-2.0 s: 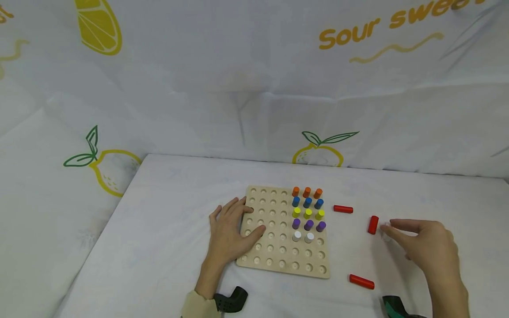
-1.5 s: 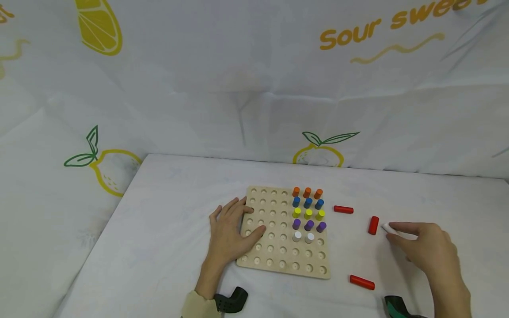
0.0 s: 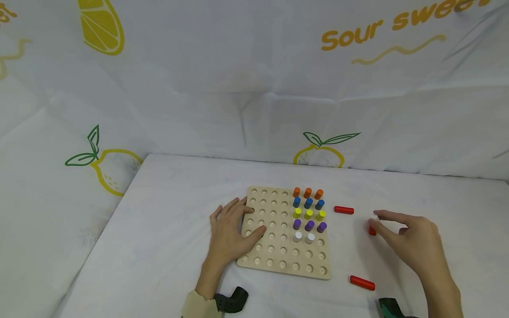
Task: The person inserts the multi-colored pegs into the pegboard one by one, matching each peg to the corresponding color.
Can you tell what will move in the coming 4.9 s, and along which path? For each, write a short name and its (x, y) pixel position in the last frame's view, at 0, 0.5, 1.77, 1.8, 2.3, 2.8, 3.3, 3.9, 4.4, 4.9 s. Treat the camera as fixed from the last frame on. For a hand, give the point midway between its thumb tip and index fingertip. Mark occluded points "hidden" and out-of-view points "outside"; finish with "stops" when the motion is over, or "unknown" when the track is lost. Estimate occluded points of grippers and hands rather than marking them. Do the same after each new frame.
white peg: (375, 217) (354, 220) (324, 240) stops
right hand: (381, 219) (360, 224) (329, 245) (328, 245) (328, 245) (328, 243) (328, 246) (332, 242) (356, 270) (360, 285)

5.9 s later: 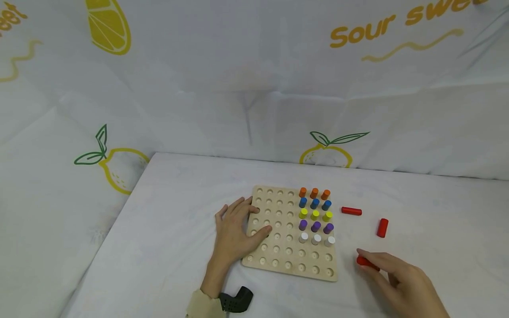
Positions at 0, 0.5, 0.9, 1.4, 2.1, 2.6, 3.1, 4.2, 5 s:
red peg: (367, 263) (350, 253) (333, 248) (312, 246) (304, 251) stops
right hand: (367, 266) (353, 256) (337, 251) (316, 249) (307, 255) (305, 256) (304, 255) (353, 196) (350, 206)

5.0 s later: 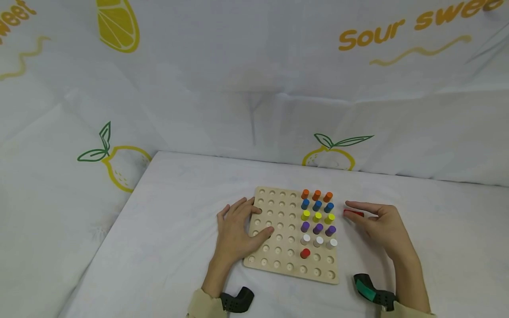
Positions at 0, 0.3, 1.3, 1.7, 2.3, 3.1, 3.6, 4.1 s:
red peg: (354, 213) (354, 213) (353, 214) (352, 213) (346, 207) (343, 210) (341, 233) (325, 255)
right hand: (353, 209) (353, 213) (351, 215) (350, 213) (351, 209) (348, 213) (349, 236) (333, 258)

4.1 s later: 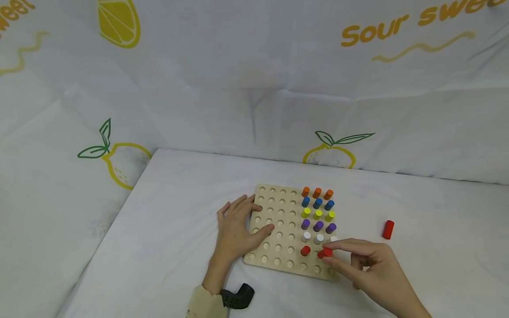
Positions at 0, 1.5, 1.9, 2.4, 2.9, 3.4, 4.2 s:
right hand: (334, 256) (323, 258) (325, 257) (352, 240) (395, 221) (397, 223) (387, 232)

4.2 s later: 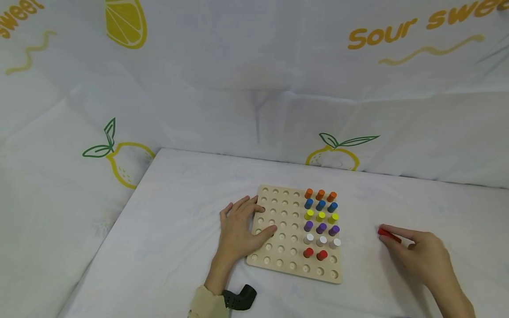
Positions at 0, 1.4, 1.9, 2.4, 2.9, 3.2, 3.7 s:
red peg: (388, 235) (384, 235) (370, 236) (344, 255) (337, 258) stops
right hand: (390, 234) (387, 237) (377, 241) (350, 258) (345, 261) stops

